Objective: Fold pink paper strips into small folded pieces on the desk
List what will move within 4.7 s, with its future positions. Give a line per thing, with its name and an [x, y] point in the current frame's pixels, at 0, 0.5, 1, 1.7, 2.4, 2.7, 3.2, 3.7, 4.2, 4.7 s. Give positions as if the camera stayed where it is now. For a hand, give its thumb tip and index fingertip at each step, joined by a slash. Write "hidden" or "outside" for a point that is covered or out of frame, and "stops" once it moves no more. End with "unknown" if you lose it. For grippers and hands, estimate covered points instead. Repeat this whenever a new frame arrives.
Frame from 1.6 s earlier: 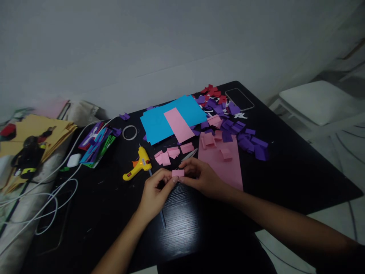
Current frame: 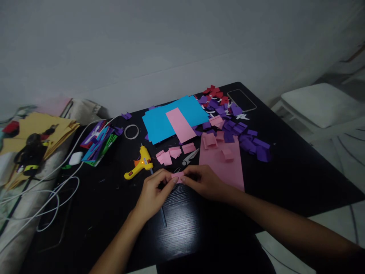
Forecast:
left hand: [176, 178]/[174, 184] [176, 179]/[174, 185] [177, 180]/[175, 186] [177, 181]/[173, 188] [177, 180]/[170, 189] stops

